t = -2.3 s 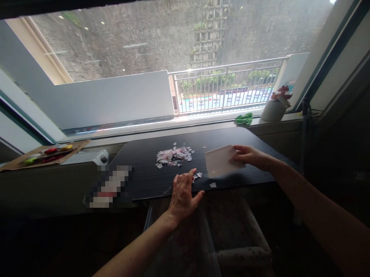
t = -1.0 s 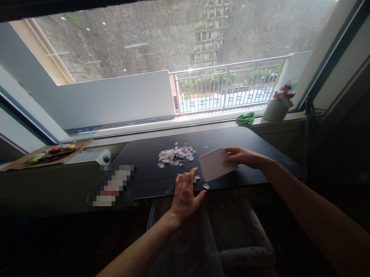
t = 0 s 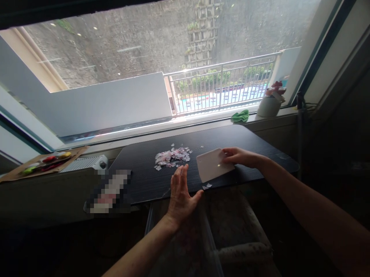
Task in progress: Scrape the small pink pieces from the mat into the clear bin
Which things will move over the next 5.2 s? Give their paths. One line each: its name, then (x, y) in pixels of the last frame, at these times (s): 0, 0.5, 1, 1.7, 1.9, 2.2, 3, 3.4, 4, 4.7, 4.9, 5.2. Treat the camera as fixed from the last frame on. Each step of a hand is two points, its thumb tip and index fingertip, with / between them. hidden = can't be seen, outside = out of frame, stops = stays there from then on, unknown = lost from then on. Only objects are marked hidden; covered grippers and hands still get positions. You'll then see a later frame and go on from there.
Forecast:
white plastic scraper card: (214, 165) (217, 169) (202, 148) (208, 150) (208, 148) (208, 150) (188, 150) (193, 149) (210, 150) (209, 151) (214, 151) (219, 151)
left hand: (197, 189)/(187, 165) (198, 189)/(188, 165) (171, 178)/(168, 163) (171, 179)/(169, 166) (171, 179)/(169, 166) (171, 179)/(169, 166) (171, 179)/(169, 166) (171, 179)/(169, 166) (171, 179)/(170, 165) (171, 179)/(169, 165) (171, 179)/(170, 166) (174, 179)/(176, 169)
right hand: (221, 165)/(217, 159) (226, 166)/(220, 160) (207, 150)/(208, 146) (215, 151)/(214, 146) (214, 149)/(214, 144) (215, 151)/(214, 146) (196, 150)/(193, 145) (200, 150)/(198, 145) (217, 149)/(215, 144) (218, 152)/(215, 147) (222, 152)/(220, 146) (226, 152)/(224, 147)

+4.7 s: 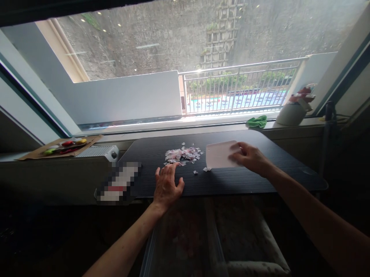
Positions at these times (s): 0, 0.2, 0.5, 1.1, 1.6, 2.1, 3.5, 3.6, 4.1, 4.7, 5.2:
white plastic scraper card: (223, 155) (228, 155) (235, 156) (240, 163) (232, 156) (229, 166) (204, 158) (210, 163) (223, 163) (225, 173) (228, 176)
small pink paper scrap: hidden hidden hidden hidden (205, 178) (205, 178) (205, 178) (206, 180) (215, 189) (216, 190) (216, 199)
left hand: (179, 177)/(179, 164) (180, 178)/(180, 164) (183, 178)/(186, 168) (205, 183)/(208, 178) (196, 177)/(199, 171) (191, 180)/(193, 173) (188, 180)/(190, 178) stops
right hand: (233, 156)/(230, 151) (237, 157)/(235, 151) (242, 157)/(241, 152) (248, 165)/(246, 159) (241, 159)/(240, 152) (235, 167)/(234, 161) (210, 159)/(211, 152) (217, 163)/(216, 156) (230, 166)/(228, 159) (234, 174)/(230, 167) (238, 172)/(231, 166)

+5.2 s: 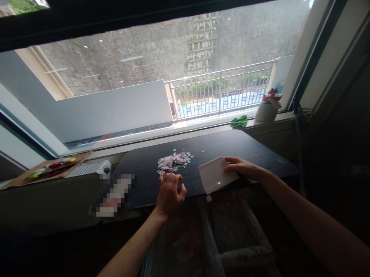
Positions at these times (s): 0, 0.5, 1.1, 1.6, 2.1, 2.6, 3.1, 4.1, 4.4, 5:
white plastic scraper card: (217, 175) (203, 150) (200, 155) (199, 156) (195, 165) (194, 174) (198, 161) (189, 175) stops
left hand: (181, 184)/(183, 181) (179, 182)/(180, 181) (165, 180)/(167, 179) (167, 181)/(169, 180) (166, 181)/(168, 178) (165, 181)/(167, 178) (165, 181)/(167, 178) (162, 179)/(165, 176) stops
right hand: (225, 170)/(219, 165) (207, 152)/(208, 149) (205, 155)/(205, 153) (205, 157)/(205, 154) (202, 164)/(201, 160) (200, 171)/(198, 167) (204, 161)/(205, 157) (197, 172)/(195, 169) stops

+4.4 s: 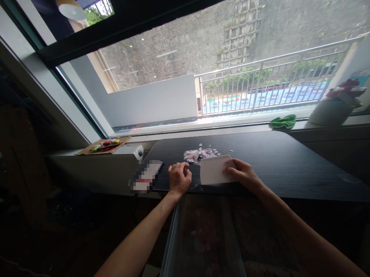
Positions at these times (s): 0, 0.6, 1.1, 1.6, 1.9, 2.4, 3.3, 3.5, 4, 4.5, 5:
white plastic scraper card: (217, 170) (216, 171) (219, 161) (218, 159) (213, 158) (218, 161) (220, 160) (220, 160) (235, 165) (270, 173) (266, 180)
right hand: (226, 169)/(223, 164) (225, 170)/(222, 166) (227, 164)/(227, 160) (223, 159)/(224, 157) (219, 160)/(219, 157) (225, 161)/(226, 158) (227, 161)/(227, 158) (228, 162)/(228, 158) (246, 166)/(245, 163) (282, 173)/(283, 169) (278, 180)/(275, 176)

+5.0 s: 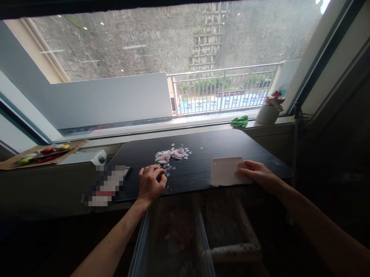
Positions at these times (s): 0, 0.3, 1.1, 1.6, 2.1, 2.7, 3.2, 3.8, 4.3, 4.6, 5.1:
white plastic scraper card: (228, 172) (231, 172) (192, 156) (188, 158) (181, 165) (189, 172) (183, 172) (194, 174) (192, 173) (189, 177) (186, 175)
left hand: (163, 175)/(165, 173) (163, 175)/(165, 173) (154, 175)/(157, 173) stops
right hand: (236, 171)/(234, 167) (240, 172)/(238, 168) (198, 158)/(198, 156) (194, 160)/(195, 157) (188, 164)/(188, 161) (195, 172)/(196, 169) (189, 172)/(189, 169) (199, 175)/(200, 171) (198, 173)/(199, 170) (195, 177)/(196, 174) (192, 176)/(192, 172)

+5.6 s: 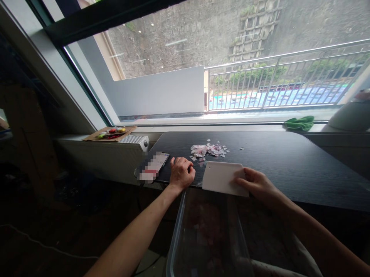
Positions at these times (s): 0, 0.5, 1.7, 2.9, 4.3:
white plastic scraper card: (224, 178) (224, 155) (217, 165) (216, 172) (219, 169)
right hand: (234, 179)/(233, 175) (231, 159)/(232, 156) (225, 166)/(223, 161) (223, 171)/(221, 168) (226, 169)/(225, 164)

